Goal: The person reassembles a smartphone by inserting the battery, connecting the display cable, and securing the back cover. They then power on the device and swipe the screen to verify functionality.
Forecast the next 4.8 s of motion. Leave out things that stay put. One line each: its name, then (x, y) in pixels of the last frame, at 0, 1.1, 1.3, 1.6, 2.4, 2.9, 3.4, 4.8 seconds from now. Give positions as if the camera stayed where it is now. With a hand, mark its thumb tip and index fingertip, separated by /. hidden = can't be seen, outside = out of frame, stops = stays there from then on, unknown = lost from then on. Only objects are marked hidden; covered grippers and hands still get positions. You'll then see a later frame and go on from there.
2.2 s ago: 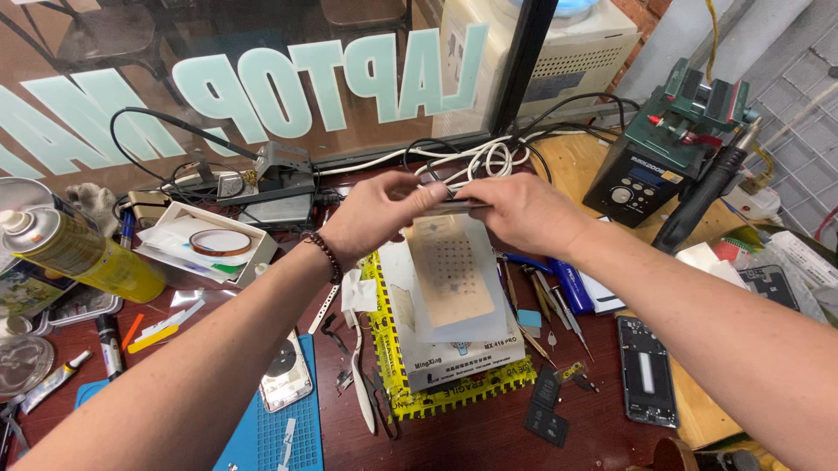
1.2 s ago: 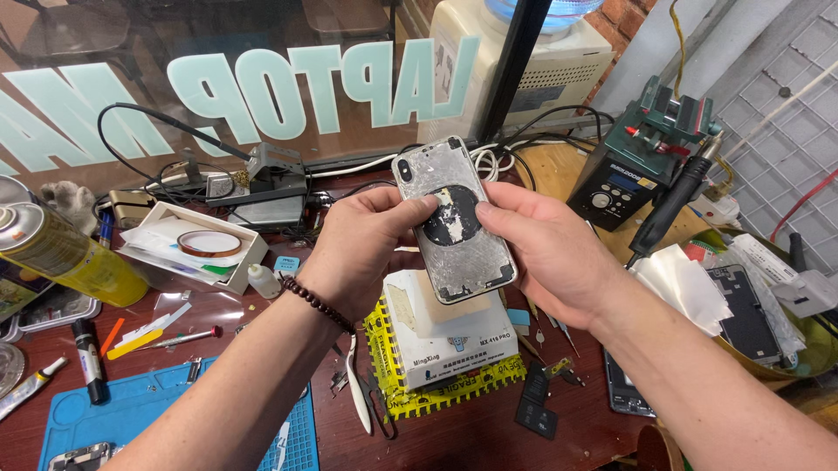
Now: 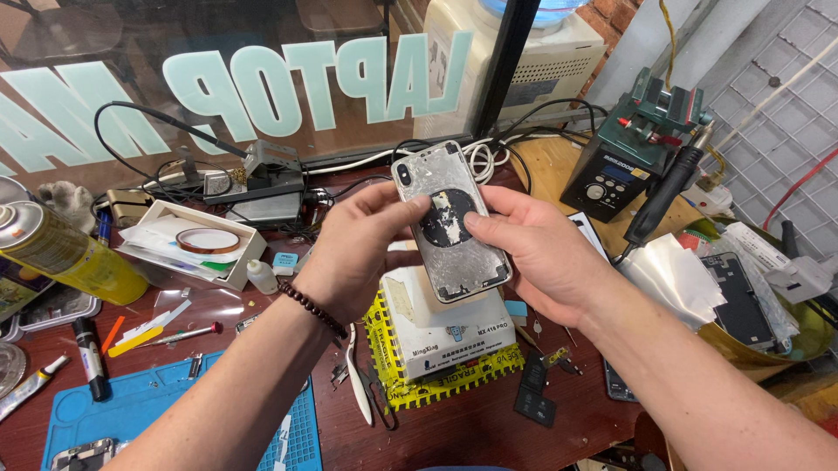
black smartphone with stripped back: (450, 221) (418, 220) (416, 221) (422, 223) (434, 221) (424, 228) stops
left hand: (423, 205)/(429, 191) (347, 154)/(414, 145) (352, 154)/(428, 150) (358, 152)/(433, 153) (364, 150)/(444, 153) (357, 162)/(438, 172) (367, 159)/(445, 174) (359, 159)/(437, 172)
right hand: (471, 219)/(445, 201) (445, 213)/(439, 186) (440, 222)/(436, 182) (444, 221)/(435, 173) (458, 224)/(434, 176) (445, 234)/(423, 188) stops

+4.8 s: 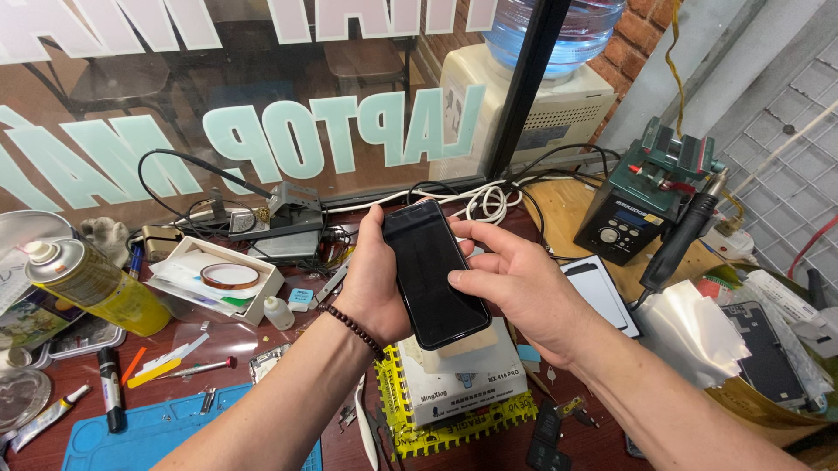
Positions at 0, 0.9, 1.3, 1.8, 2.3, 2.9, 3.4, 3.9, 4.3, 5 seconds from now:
left hand: (376, 203)/(450, 215) (377, 196)/(456, 214) (375, 197)/(450, 211) (375, 197)/(452, 211) (376, 199)/(446, 206) (392, 191)/(451, 219) (429, 272)/(440, 257) (427, 265)/(436, 260) (416, 254)/(427, 259) (420, 242)/(416, 245)
right hand: (457, 278)/(442, 233) (458, 278)/(439, 226) (456, 279)/(436, 227) (457, 279)/(437, 227) (459, 279)/(441, 230) (434, 303)/(444, 245) (485, 269)/(452, 255) (483, 273)/(452, 250) (479, 274)/(448, 256) (454, 294)/(434, 256)

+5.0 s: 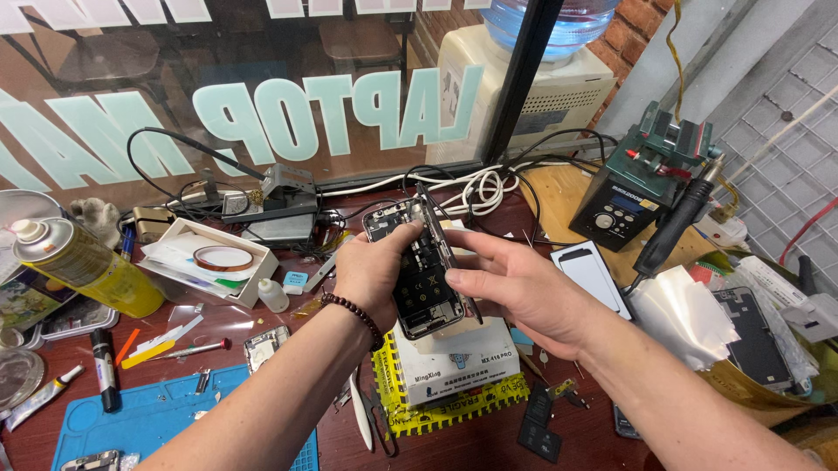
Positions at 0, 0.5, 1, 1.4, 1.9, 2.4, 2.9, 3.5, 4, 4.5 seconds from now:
left hand: (416, 226)/(412, 229) (419, 222)/(413, 224) (418, 221)/(420, 230) (420, 224)/(416, 227) (423, 231)/(428, 234) (425, 221)/(422, 224) (422, 227)/(426, 229) (417, 236)/(428, 237) (417, 239)/(423, 236) (423, 218)/(423, 225)
right hand: (449, 278)/(430, 240) (448, 278)/(430, 240) (446, 284)/(426, 246) (442, 286)/(425, 248) (463, 272)/(438, 242) (461, 284)/(438, 242) (466, 271)/(442, 242) (463, 273)/(440, 243) (465, 277)/(443, 242) (460, 287)/(441, 245)

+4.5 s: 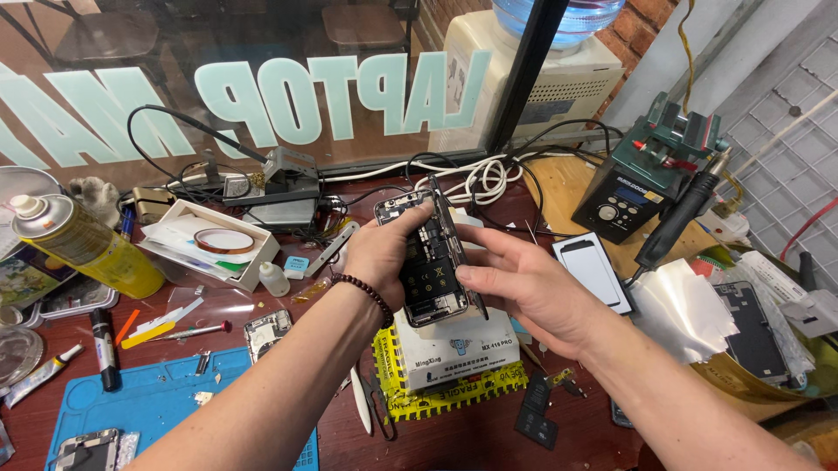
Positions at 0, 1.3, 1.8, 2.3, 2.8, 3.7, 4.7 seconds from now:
black smartphone with stripped back: (427, 256) (438, 262) (446, 263) (438, 249) (443, 258) (445, 280) (449, 280)
left hand: (426, 205)/(426, 211) (436, 245)/(434, 232) (399, 218)/(439, 225) (424, 238)/(429, 222) (411, 253)/(411, 247) (413, 297)/(395, 276) outside
right hand: (462, 273)/(444, 232) (474, 271)/(459, 238) (448, 288)/(461, 235) (436, 308)/(465, 215) (479, 304)/(469, 232) (484, 308)/(450, 251) (247, 304)/(236, 286)

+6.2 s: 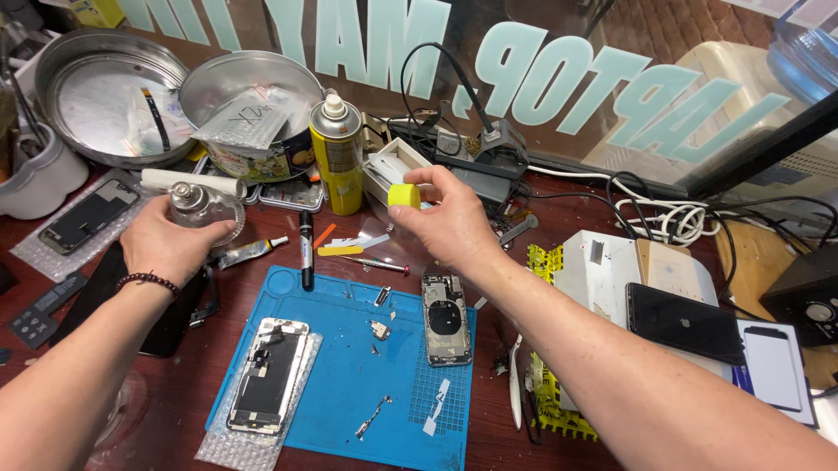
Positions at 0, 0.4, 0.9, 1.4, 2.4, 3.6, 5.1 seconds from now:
black smartphone with stripped back: (683, 323) (683, 323) (683, 323) (683, 323) (686, 318) (687, 315) (781, 262)
yellow plastic cap: (403, 198) (381, 207) (674, 189) (705, 152) (682, 225) (705, 227) (705, 227)
round clear glass bottle: (207, 215) (344, 230) (598, 206) (665, 194) (671, 254) (710, 253) (710, 253)
left hand: (231, 225)/(192, 206) (358, 250)/(319, 200) (572, 232)/(539, 172) (617, 208)/(582, 161) (611, 270)/(600, 219) (573, 332)/(564, 272) (637, 230)/(642, 212)
right hand: (392, 210)/(406, 179) (353, 214)/(338, 157) (584, 190)/(573, 142) (627, 251)/(617, 246) (640, 347)/(639, 278) (647, 342)/(646, 262) (635, 304)/(630, 270)

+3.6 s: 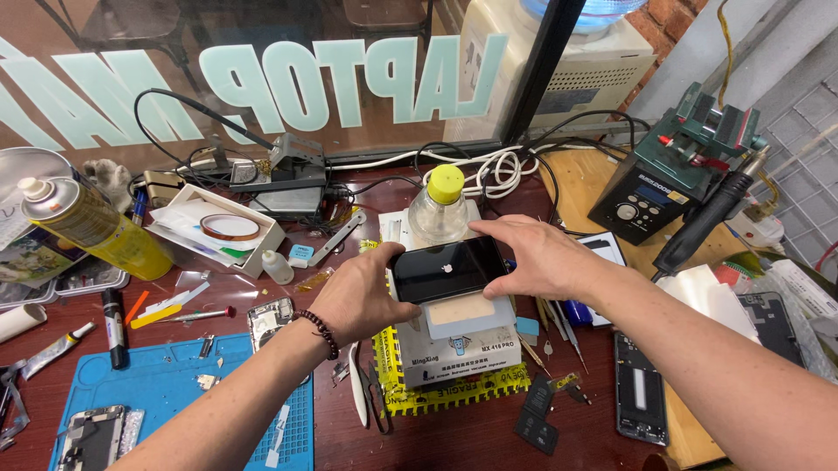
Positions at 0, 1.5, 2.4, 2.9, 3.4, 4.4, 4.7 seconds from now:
black smartphone with stripped back: (448, 270) (394, 212) (371, 222) (378, 211) (378, 206) (362, 205) (359, 200)
left hand: (415, 313)/(399, 257) (374, 208)/(392, 186) (329, 196)/(402, 205) (343, 183)/(405, 194) (349, 190)/(400, 197) (348, 196)/(387, 196) (338, 195)/(379, 190)
right hand: (490, 296)/(470, 222) (406, 275)/(422, 240) (410, 268)/(423, 243) (423, 226)/(417, 208) (421, 235)/(408, 208) (403, 210)/(389, 178) (393, 211)/(376, 176)

